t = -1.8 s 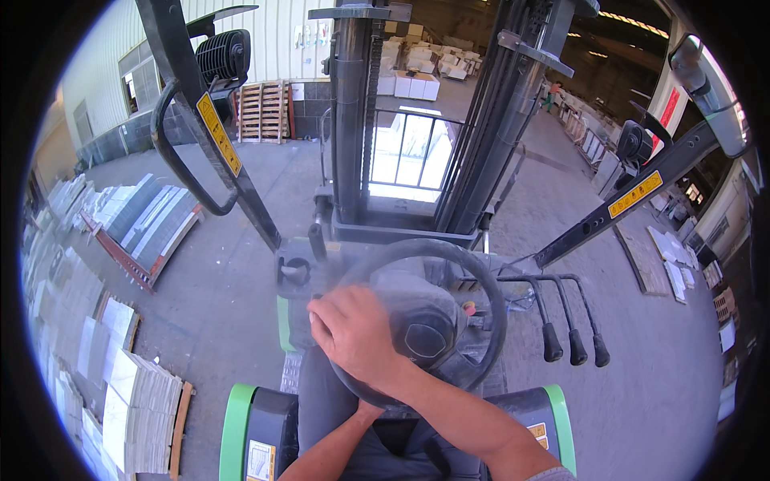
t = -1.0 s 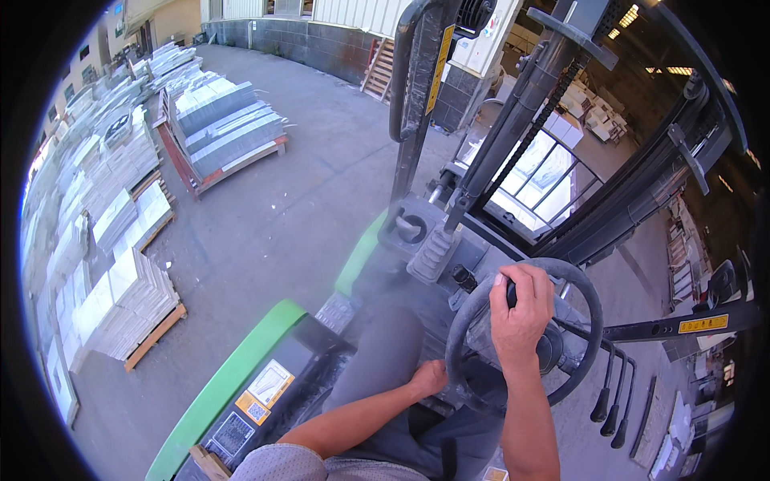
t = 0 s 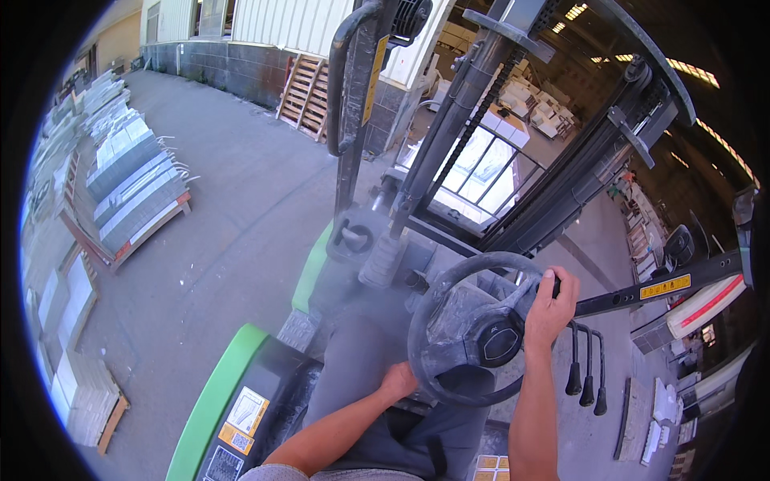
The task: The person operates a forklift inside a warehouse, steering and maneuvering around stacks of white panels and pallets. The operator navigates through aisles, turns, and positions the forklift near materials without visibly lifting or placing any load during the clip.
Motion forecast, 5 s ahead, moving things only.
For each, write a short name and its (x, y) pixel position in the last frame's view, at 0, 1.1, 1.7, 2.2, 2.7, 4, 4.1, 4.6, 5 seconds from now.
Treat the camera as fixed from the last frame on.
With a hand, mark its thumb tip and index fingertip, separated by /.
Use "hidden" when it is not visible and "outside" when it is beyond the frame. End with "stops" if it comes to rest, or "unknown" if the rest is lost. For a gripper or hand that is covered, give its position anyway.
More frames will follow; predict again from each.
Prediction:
black steering wheel: (484, 329) (490, 280) (507, 277) (512, 277) (499, 281) stops
short black hydraulic lever: (574, 375) (574, 375) (574, 375) (574, 375) (612, 290) (618, 281) (619, 282) (615, 289) (610, 294)
left hand: (419, 374)/(417, 372) (425, 199)/(429, 206) (516, 199)/(508, 211) (538, 210)/(529, 225) (535, 206)/(531, 219) (534, 207)/(532, 222) (535, 208)/(532, 222) (555, 220)/(551, 231) (556, 220)/(552, 230)
right hand: (554, 276)/(555, 272) (539, 194)/(541, 192) (602, 200)/(606, 197) (629, 235)/(635, 229) (622, 268)/(625, 265) (635, 259)/(637, 257) (636, 259)/(637, 257) (646, 267)/(648, 265) (645, 268)/(647, 266)

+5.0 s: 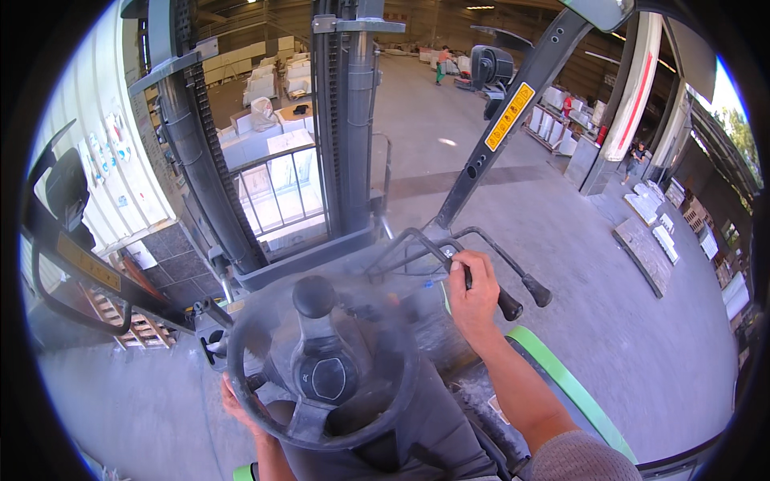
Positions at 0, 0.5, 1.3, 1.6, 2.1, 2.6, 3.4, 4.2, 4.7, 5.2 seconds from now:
black steering wheel: (322, 364) (322, 364) (322, 364) (322, 364) (322, 364) (322, 364) (315, 383) outside outside hidden
short black hydraulic lever: (462, 273) (473, 320) (473, 320) (473, 320) (473, 320) (473, 320) (473, 320) (473, 320) (473, 320) hidden
medium black hydraulic lever: (508, 304) (500, 317) (534, 251) (496, 267) (480, 295) (455, 388) (592, 375) stops
left hand: (223, 377)/(240, 381) (212, 381)/(232, 387) (254, 389)/(261, 387) (213, 394)/(231, 395) (205, 413)/(224, 415) (193, 417)/(212, 423) (214, 410)/(226, 411) outside unknown
right hand: (456, 265)/(459, 257) (495, 336)/(505, 318) (525, 247)/(535, 242) (487, 265)/(500, 259) (470, 296)/(483, 289) (439, 385)/(458, 363) (236, 344)/(225, 337) outside unknown

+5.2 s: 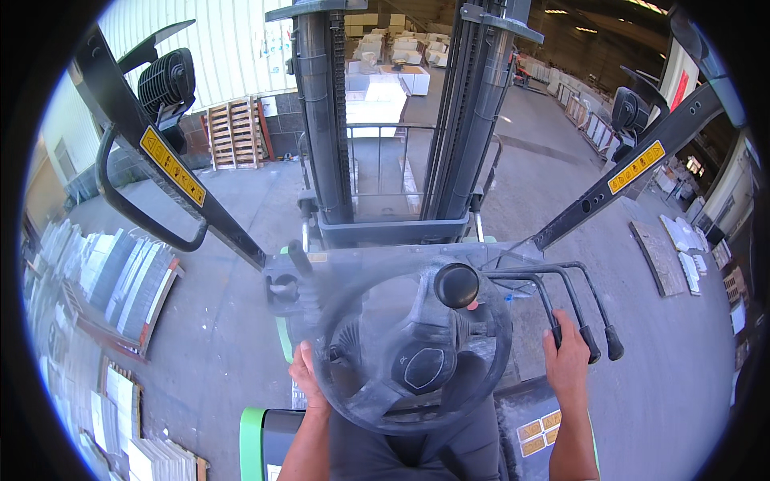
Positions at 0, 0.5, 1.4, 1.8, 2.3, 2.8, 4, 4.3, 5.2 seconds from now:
black steering wheel: (415, 349) (415, 349) outside (502, 383) (415, 324) (337, 425) outside outside (642, 350)
short black hydraulic lever: (558, 334) outside (562, 384) stops
small black direction switch stalk: (332, 354) (332, 354) (332, 354) (332, 354) (332, 354) (241, 429) (334, 395) stops
left hand: (303, 343)/(319, 350) (311, 478)/(322, 477) outside (452, 390)/(456, 392) (352, 310)/(360, 318) (248, 407)/(262, 404) outside outside (638, 387)/(634, 389)
right hand: (548, 334)/(557, 313) outside/(569, 469) unknown

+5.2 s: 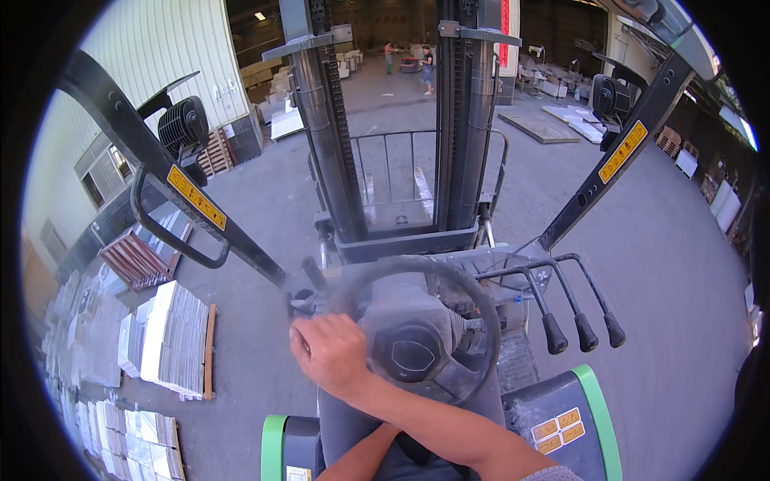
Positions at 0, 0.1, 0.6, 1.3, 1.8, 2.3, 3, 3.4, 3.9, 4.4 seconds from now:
black steering wheel: (409, 339) (404, 313) (356, 255) (149, 406) hidden hidden (180, 332) (198, 301) (211, 269) (234, 236)
left hand: (415, 392)/(422, 395) (414, 381)/(419, 385) (387, 339)/(389, 340) (249, 450)/(252, 449) outside (168, 467)/(175, 467) (287, 391)/(292, 390) (285, 368)/(289, 366) (283, 343)/(287, 340) (289, 302)/(291, 305)
right hand: (304, 330)/(309, 332) (323, 360)/(325, 357) (394, 270)/(395, 269) (155, 386)/(160, 384) unknown

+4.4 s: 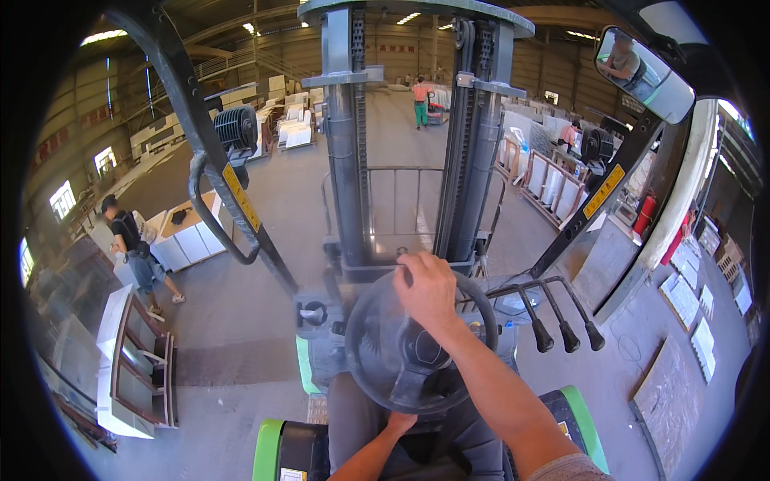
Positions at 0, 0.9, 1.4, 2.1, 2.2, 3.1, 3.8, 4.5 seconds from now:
black steering wheel: (421, 340) (398, 273) (401, 238) (407, 194) (408, 187) (384, 157) (390, 143) (383, 136)
left hand: (418, 403)/(415, 404) (417, 368)/(411, 373) (420, 344)/(416, 348) (431, 313)/(425, 317) (428, 306)/(423, 310) (396, 250)/(396, 247) (402, 236)/(401, 237) (392, 223)/(393, 225)
right hand: (400, 269)/(403, 263) (452, 287)/(454, 280) (448, 227)/(449, 222) (416, 160)/(417, 158) (415, 155)/(417, 153) (386, 136)/(388, 134) (405, 131)/(406, 129) (404, 134)/(405, 132)

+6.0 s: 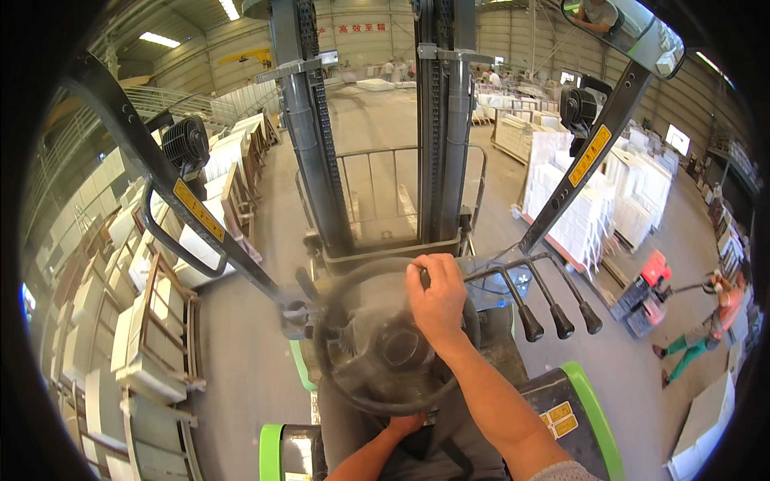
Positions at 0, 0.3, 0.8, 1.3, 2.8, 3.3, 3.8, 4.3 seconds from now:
black steering wheel: (396, 337) (234, 337) (222, 328) (223, 306) (195, 208) (165, 238) (175, 256) (212, 189)
left hand: (425, 412)/(421, 405) (332, 416)/(334, 409) (324, 413)/(325, 410) (321, 398)/(323, 394) (252, 291)/(259, 285) (216, 307)/(221, 302) (230, 324)/(236, 320) (261, 261)/(266, 259)
right hand: (412, 266)/(417, 263) (248, 275)/(247, 273) (239, 276)/(239, 273) (236, 253)/(237, 250) (188, 191)/(188, 189) (151, 260)/(149, 256) (159, 278)/(157, 274) (192, 208)/(191, 205)

